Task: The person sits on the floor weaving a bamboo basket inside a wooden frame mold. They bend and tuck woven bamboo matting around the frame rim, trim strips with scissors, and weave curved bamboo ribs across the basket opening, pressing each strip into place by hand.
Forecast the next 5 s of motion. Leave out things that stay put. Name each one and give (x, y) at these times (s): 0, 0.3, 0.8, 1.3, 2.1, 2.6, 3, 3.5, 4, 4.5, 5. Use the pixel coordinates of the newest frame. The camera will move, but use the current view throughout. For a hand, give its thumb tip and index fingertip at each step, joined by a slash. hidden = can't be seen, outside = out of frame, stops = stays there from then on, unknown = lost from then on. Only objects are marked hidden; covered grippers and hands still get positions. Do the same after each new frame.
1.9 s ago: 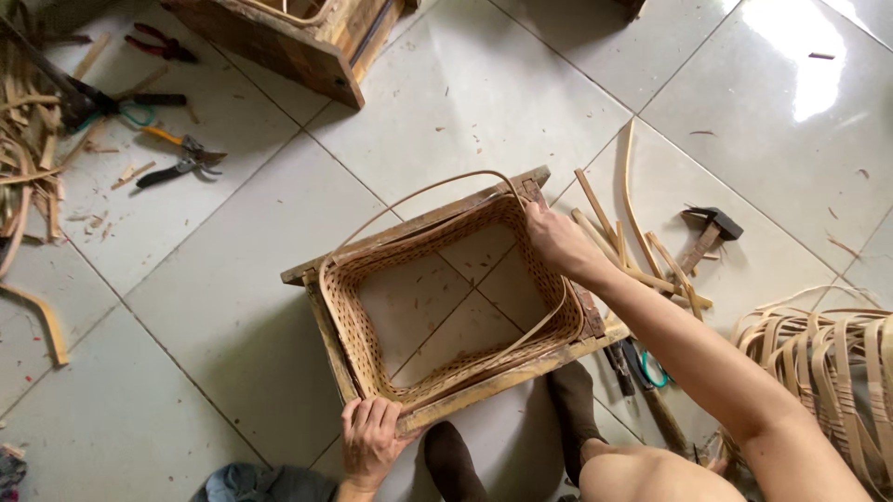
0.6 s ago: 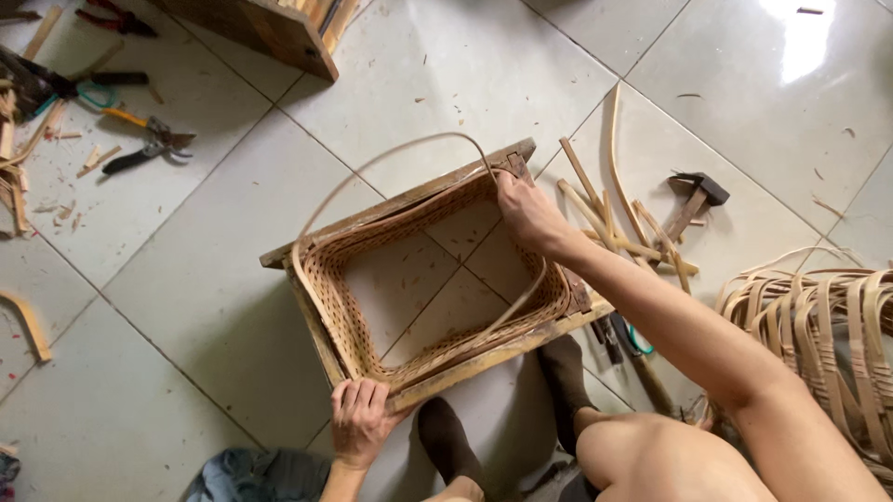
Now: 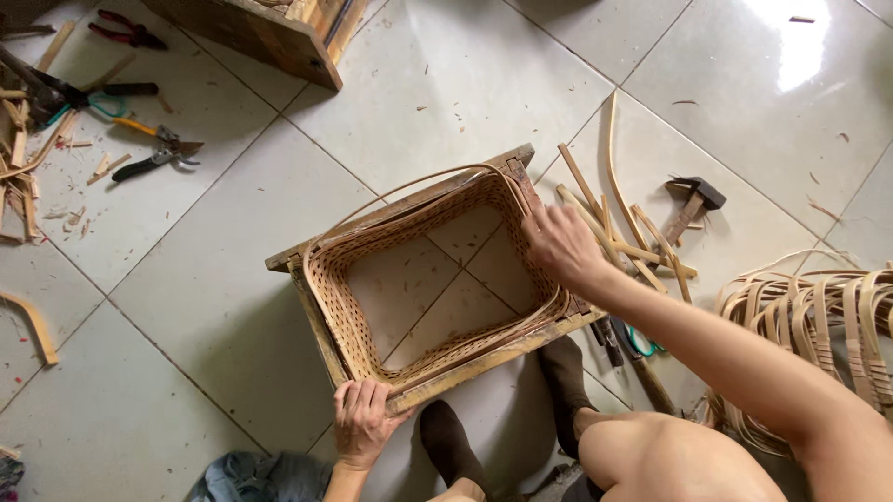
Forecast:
wooden frame mold with woven basket: (437, 286) (432, 284) (430, 283) (424, 295) (420, 311) (425, 303) (426, 300) (418, 313) stops
thin bamboo rim hoop: (433, 276) (433, 276) (438, 268) (435, 276) (437, 286) (445, 281) (445, 285) (439, 298) (446, 297) (435, 306) (439, 303)
left hand: (411, 409)/(386, 389) (414, 405)/(386, 387) (416, 392)/(393, 375) (435, 394)/(407, 382) (446, 409)/(411, 404) (445, 415)/(413, 403) (444, 419)/(412, 408) (340, 346)/(333, 346) (335, 324)/(321, 329) (402, 266)/(405, 236) (429, 257)/(429, 250)
right hand: (539, 250)/(532, 221) (572, 321)/(544, 295) (572, 311)/(551, 292) (546, 310)/(550, 300) (388, 342)/(395, 322) (350, 347)/(361, 337) (372, 238)/(363, 228) (417, 259)/(401, 250) (428, 274)/(414, 268) (435, 269)/(414, 258) (542, 246)/(546, 224)

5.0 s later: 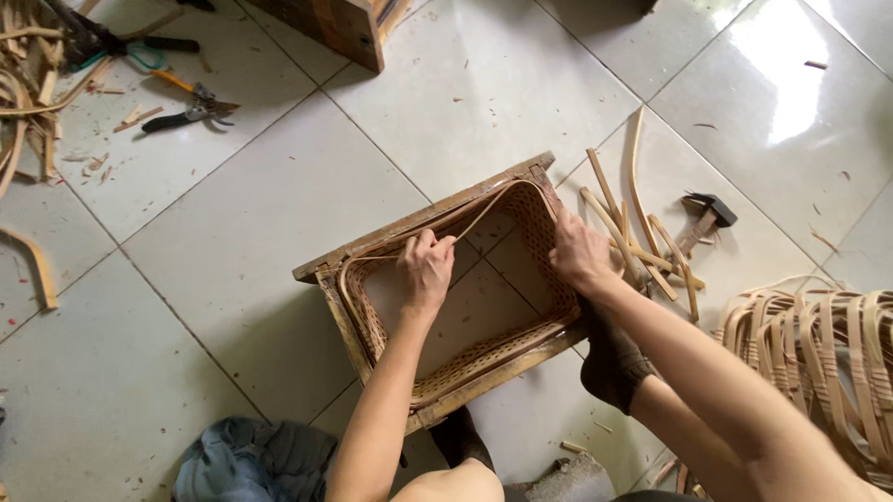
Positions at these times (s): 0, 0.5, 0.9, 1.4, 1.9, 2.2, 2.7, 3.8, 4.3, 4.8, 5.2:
wooden frame mold with woven basket: (449, 293) (449, 293) (449, 293) (449, 293) (463, 293) (462, 289) (467, 280) (469, 286) (453, 306) (456, 306) (468, 294)
thin bamboo rim hoop: (455, 293) (454, 292) (450, 294) (450, 294) (464, 286) (461, 291) (471, 292) (470, 295) (451, 311) (454, 309) (468, 296)
left hand: (450, 247)/(451, 240) (451, 244)/(450, 238) (453, 262)/(453, 260) (451, 241)/(449, 246) (455, 239)/(449, 238) (453, 247)/(441, 223) (470, 248)/(425, 218) (463, 242)/(426, 231) (493, 325)/(485, 301) (513, 362)/(505, 362) (494, 361)/(490, 350)
right hand: (560, 248)/(566, 227) (565, 226)/(558, 219) (552, 213)/(552, 217) (559, 220)/(564, 216) (631, 278)/(603, 256) (592, 327)/(576, 309) (477, 397)/(480, 385) (463, 386)/(471, 372) (567, 337)/(569, 322) (572, 321)/(586, 315) (579, 324)/(578, 320)

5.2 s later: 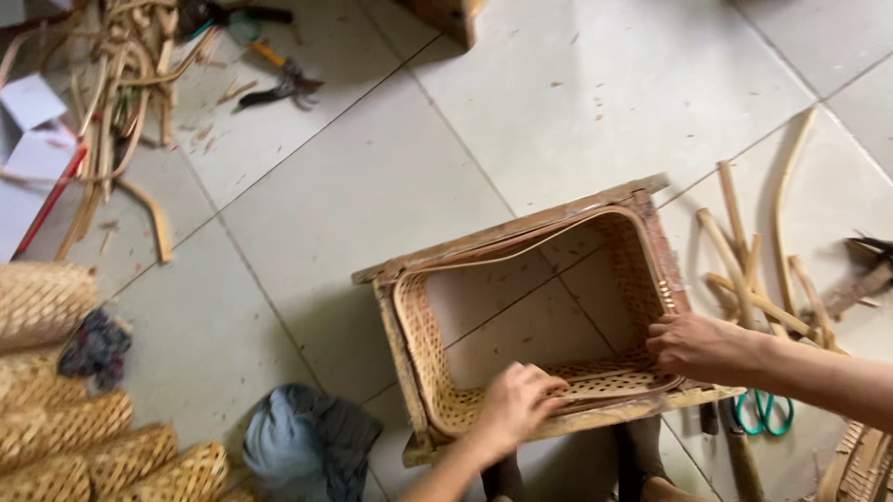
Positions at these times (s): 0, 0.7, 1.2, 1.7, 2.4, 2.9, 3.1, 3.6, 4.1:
wooden frame mold with woven basket: (537, 321) (535, 315) (535, 315) (529, 318) (549, 351) (587, 400) stops
thin bamboo rim hoop: (537, 321) (539, 313) (539, 313) (533, 318) (550, 350) (596, 409) stops
curved bamboo rib: (731, 262) (731, 262) (731, 262) (731, 262) (731, 262) (731, 262) (731, 262) (735, 288) (745, 332)
left hand: (555, 402)/(553, 386) (432, 355)/(424, 348) (416, 320)/(395, 314) (444, 376)/(438, 365) (441, 415)/(444, 404) (477, 392)/(483, 362) (527, 390)/(543, 356) (470, 364)/(489, 322) (518, 348)/(523, 297)
right hand: (671, 372)/(671, 366) (526, 359)/(525, 350) (502, 366)/(503, 363) (536, 392)/(529, 381) (531, 394)/(529, 386) (540, 369)/(524, 355) (577, 334)/(572, 309) (781, 352)/(791, 344) (730, 367)/(733, 362)

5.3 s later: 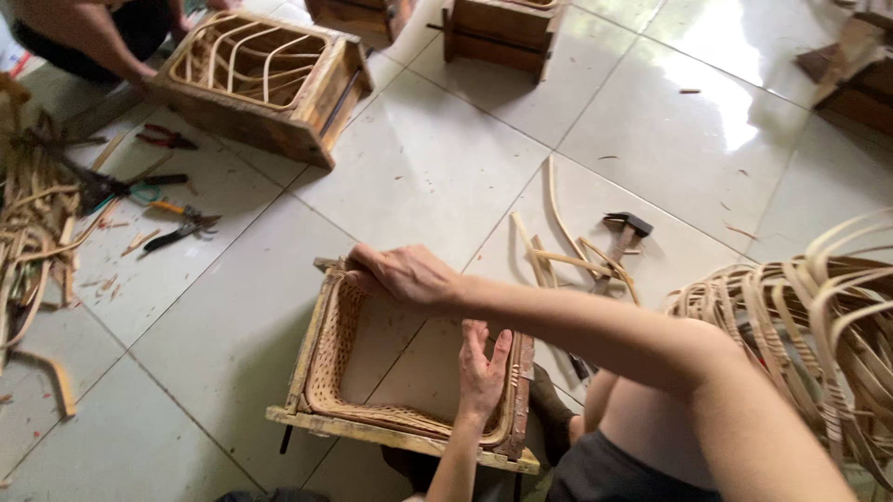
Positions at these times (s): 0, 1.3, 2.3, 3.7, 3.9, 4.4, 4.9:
curved bamboo rib: (426, 297) (414, 318) (445, 309) (429, 311) stops
long curved bamboo rib: (557, 216) (557, 216) (557, 216) (411, 337) (406, 350) (401, 343) (408, 344)
left hand: (504, 337)/(481, 312) (470, 326)/(481, 325) (476, 313)/(471, 317) (444, 386)/(433, 374) (424, 387)/(397, 376) (481, 371)/(481, 367) (484, 370)/(476, 357)
right hand: (352, 272)/(359, 262) (357, 300)/(360, 287) (386, 287)/(359, 276) (410, 330)/(391, 308) (390, 335)/(367, 314) (343, 326)/(353, 314) (353, 319)/(361, 309)

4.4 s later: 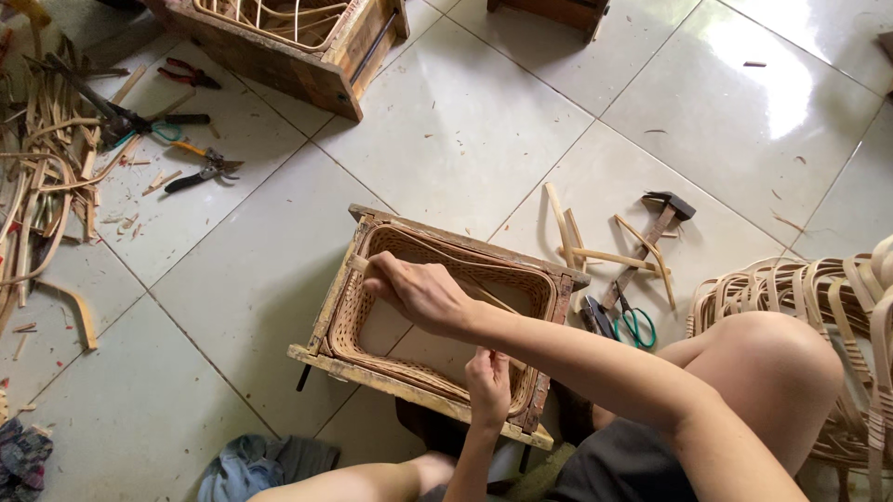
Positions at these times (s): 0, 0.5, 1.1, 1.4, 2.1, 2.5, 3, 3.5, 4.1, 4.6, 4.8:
long curved bamboo rib: (426, 310) (431, 311) (433, 321) (442, 307) stops
left hand: (503, 345)/(503, 340) (505, 344)/(497, 330) (502, 342)/(494, 333) (496, 332)/(488, 320) (449, 360)/(456, 343) (436, 358)/(439, 345) (437, 371)/(444, 362) (438, 383)/(447, 378) (396, 368)/(402, 354) stops
right hand: (371, 288)/(381, 277) (378, 281)/(387, 271) (375, 301)/(379, 293) (380, 296)/(369, 279) (450, 390)/(383, 347) (441, 392)/(380, 368) (441, 402)/(381, 381) (417, 411)/(378, 390) (401, 365)/(391, 363) (405, 361)/(395, 365) (403, 368)/(397, 370)

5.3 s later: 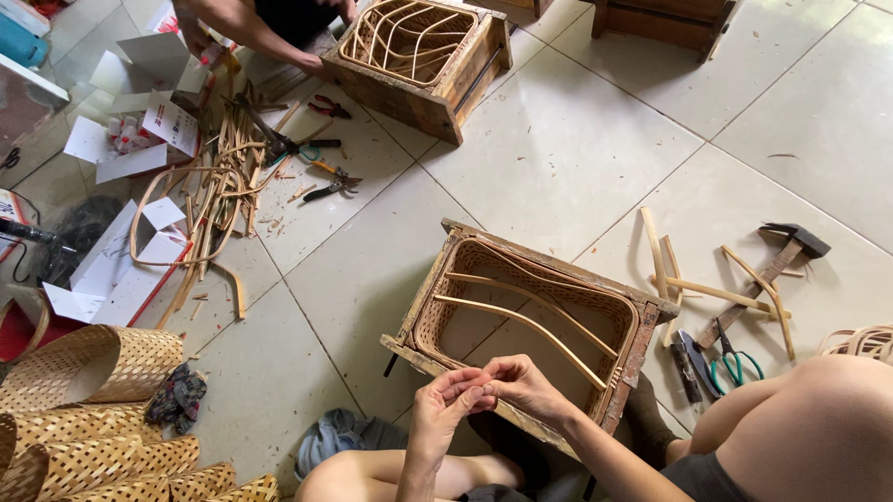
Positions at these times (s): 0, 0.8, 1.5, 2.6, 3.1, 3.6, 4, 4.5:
left hand: (477, 387)/(481, 372) (482, 389)/(485, 377) (499, 399)/(496, 387) (484, 394)/(478, 393) (490, 405)/(484, 409) (488, 399)/(487, 403) (408, 389)/(415, 383) (424, 386)/(417, 347)
right hand: (484, 386)/(480, 388) (487, 388)/(484, 391) (501, 390)/(469, 383) (482, 390)/(477, 369) (493, 403)/(473, 361) (495, 395)/(468, 361) (517, 363)/(473, 349) (513, 426)/(505, 369)

